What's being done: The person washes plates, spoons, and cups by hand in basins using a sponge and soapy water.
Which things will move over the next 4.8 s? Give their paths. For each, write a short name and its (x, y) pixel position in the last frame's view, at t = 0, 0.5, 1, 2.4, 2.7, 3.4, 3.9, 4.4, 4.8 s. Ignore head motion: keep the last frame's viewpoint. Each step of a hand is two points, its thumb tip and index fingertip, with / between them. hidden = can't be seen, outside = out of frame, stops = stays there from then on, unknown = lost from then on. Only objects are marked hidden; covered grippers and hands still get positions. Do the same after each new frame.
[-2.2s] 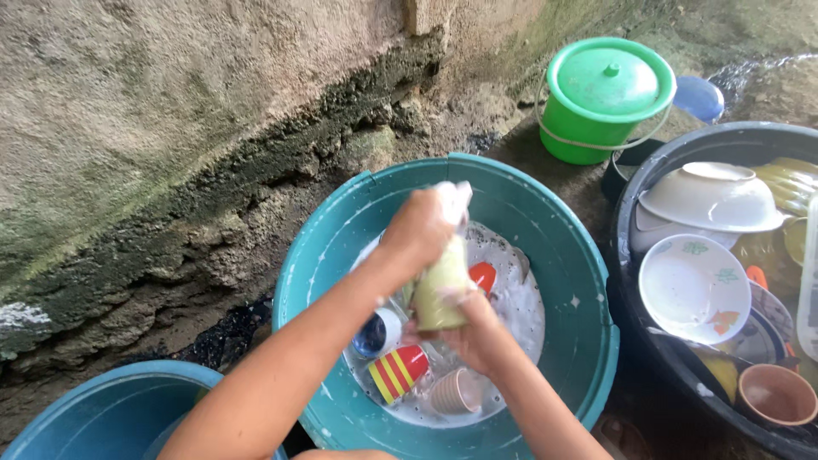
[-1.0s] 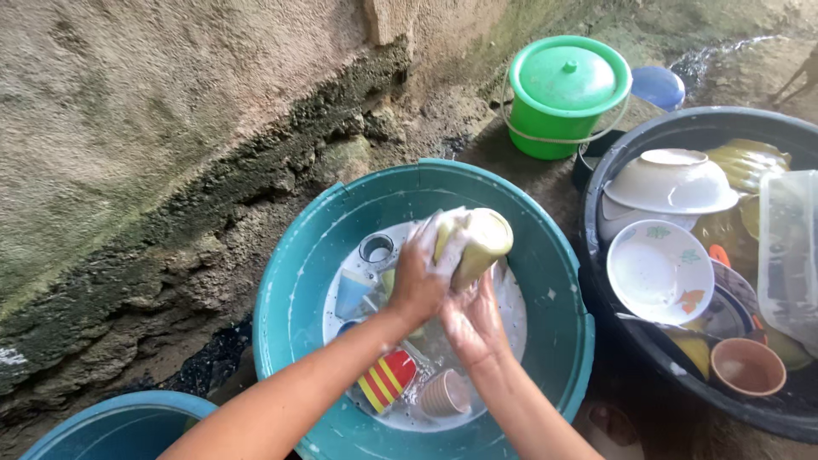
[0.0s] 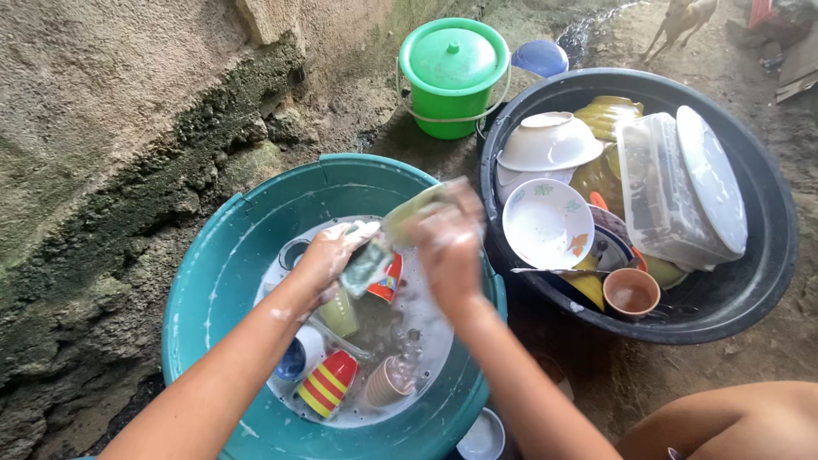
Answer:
yellow-green sponge: (366, 266) (369, 270) (344, 277) (382, 264) (353, 247) (370, 215) (361, 283) (392, 302) (388, 285)
tall pale green tumbler: (426, 212) (617, 170) (602, 169) stops
pink ribbed cup: (387, 382) (387, 382) (387, 382) (373, 313) (351, 302) (391, 268) (390, 270) (395, 255) (398, 273)
left hand: (368, 231)/(376, 236) (376, 248)/(382, 243) (346, 267)/(350, 253) (377, 277)/(372, 272) (353, 258)/(350, 253) (369, 216)/(363, 203) (390, 289)/(392, 272) (399, 297)/(404, 261) (407, 306)/(407, 285)
right hand: (423, 222)/(415, 229) (612, 182)/(615, 176) (469, 226)/(464, 215) (366, 327)/(369, 284) (342, 330)/(340, 283) (411, 280)/(385, 245) (411, 239)/(401, 243) (419, 223)/(411, 223) (415, 240)/(408, 240)

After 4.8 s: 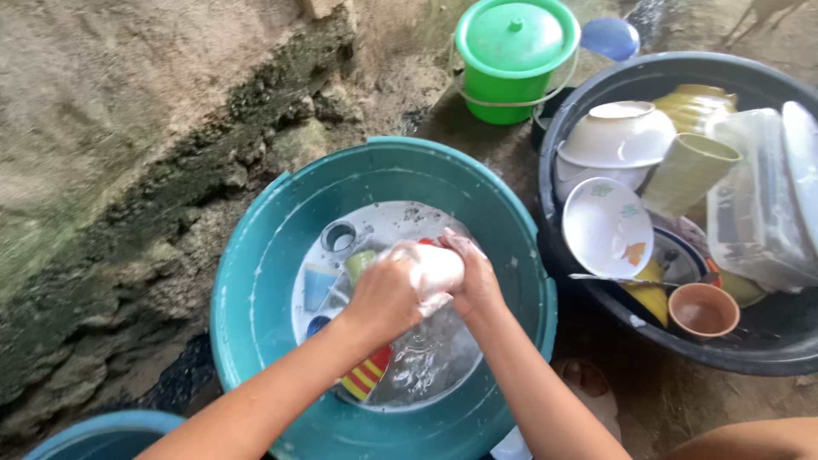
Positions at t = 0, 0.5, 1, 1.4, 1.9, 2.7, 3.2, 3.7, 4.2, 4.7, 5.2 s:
yellow-green sponge: (419, 279) (396, 228) (406, 233) (417, 231) (381, 233) (373, 246) (359, 273) (413, 284) (400, 267) (412, 269) (423, 268)
pink ribbed cup: (432, 268) (414, 292) (454, 234) (610, 202) (672, 253) stops
red and yellow striped mug: (367, 372) (367, 372) (367, 372) (367, 372) (367, 372) (387, 369) (413, 360) (441, 290) (434, 290) (435, 271) (436, 275)
left hand: (437, 302)/(439, 281) (425, 236)/(412, 239) (414, 234)/(422, 243) (421, 223)/(430, 217) (374, 222)/(385, 214) (367, 232)/(378, 230) (362, 262)/(361, 264) (444, 302)/(445, 269) (431, 271)/(445, 264) (454, 307)/(453, 268) (445, 286)/(460, 258)
right hand: (450, 233)/(442, 232) (439, 244)/(383, 269) (456, 251)/(476, 238) (592, 209)/(598, 191) (435, 270)/(426, 264) (398, 391)/(397, 340) (413, 335)/(409, 359) (471, 250)/(435, 273) (447, 247)/(428, 247) (467, 234)/(442, 226) (478, 226)/(452, 229)

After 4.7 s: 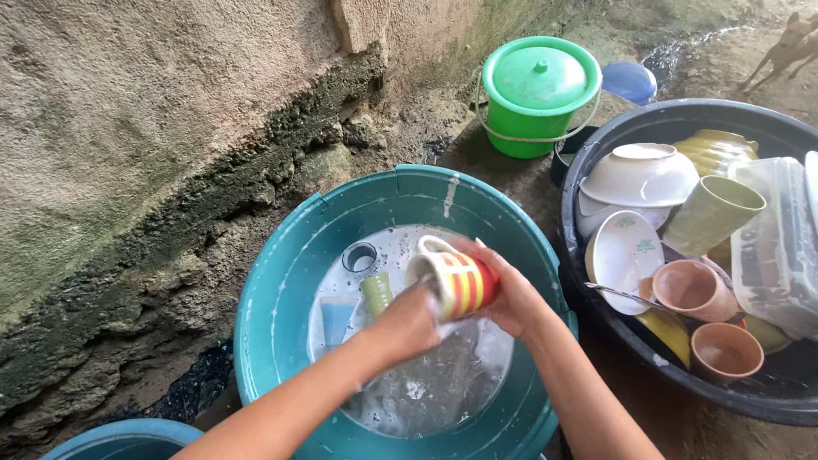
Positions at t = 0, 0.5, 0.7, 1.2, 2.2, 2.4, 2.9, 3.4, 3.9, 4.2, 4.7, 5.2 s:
yellow-green sponge: (427, 284) (437, 283) (468, 276) (441, 266) (424, 214) (402, 209) (504, 285) (429, 227) (393, 233) (463, 273) (416, 224) (418, 219)
red and yellow striped mug: (454, 282) (457, 286) (483, 272) (468, 282) (430, 283) (436, 259) (466, 249) (472, 233) (447, 248) (436, 239) (399, 301) (503, 257)
left hand: (466, 323)/(467, 286) (457, 303)/(473, 276) (487, 284)/(493, 276) (482, 273)/(479, 265) (425, 227)/(423, 207) (405, 189)/(428, 176) (511, 304)/(518, 274) (439, 206)/(428, 197) (396, 205)/(397, 214) (458, 264)/(454, 229) (419, 257)/(421, 250) (408, 202)/(431, 205)
right hand: (482, 253)/(457, 244) (493, 246)/(467, 247) (541, 223)/(501, 220) (501, 249)/(461, 238) (422, 295)/(442, 241) (484, 253)/(420, 251) (487, 236)/(458, 230) (511, 227)/(471, 211) (497, 232)/(453, 219) (486, 246)/(450, 234) (423, 284)/(409, 271) (465, 258)/(463, 245)

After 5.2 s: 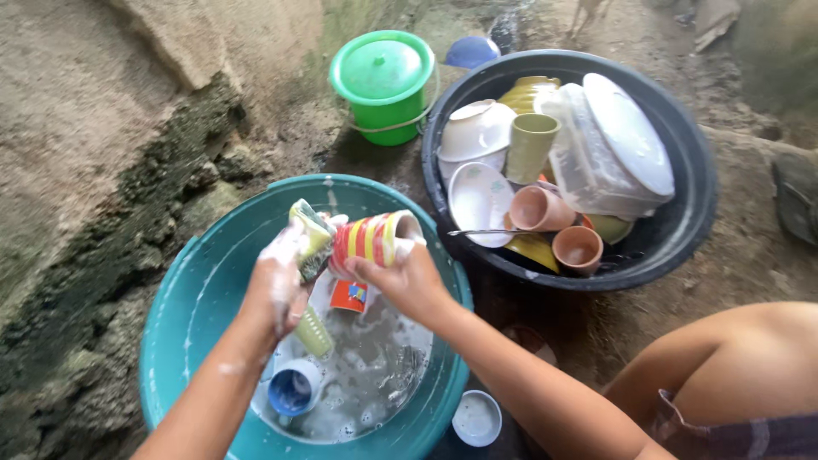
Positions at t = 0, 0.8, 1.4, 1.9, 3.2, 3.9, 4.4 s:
yellow-green sponge: (311, 239) (333, 275) (316, 261) (304, 281) (324, 313) (362, 325) (364, 337)
red and yellow striped mug: (374, 245) (647, 204) (630, 229) (645, 236) stops
pale green ribbed cup: hidden hidden hidden hidden (392, 374) (399, 310) (358, 315)
left hand: (293, 227)/(319, 222) (320, 259)/(338, 251) (313, 247)/(309, 233) (283, 266)/(307, 262) (317, 300)/(317, 306) (377, 326)/(386, 309) (376, 332)/(372, 304)
right hand: (359, 259)/(355, 248) (680, 181)/(664, 177) (573, 159)/(581, 148) (365, 326)/(352, 305) (402, 383)/(401, 358) (386, 284)/(377, 302) (351, 272)/(354, 285)

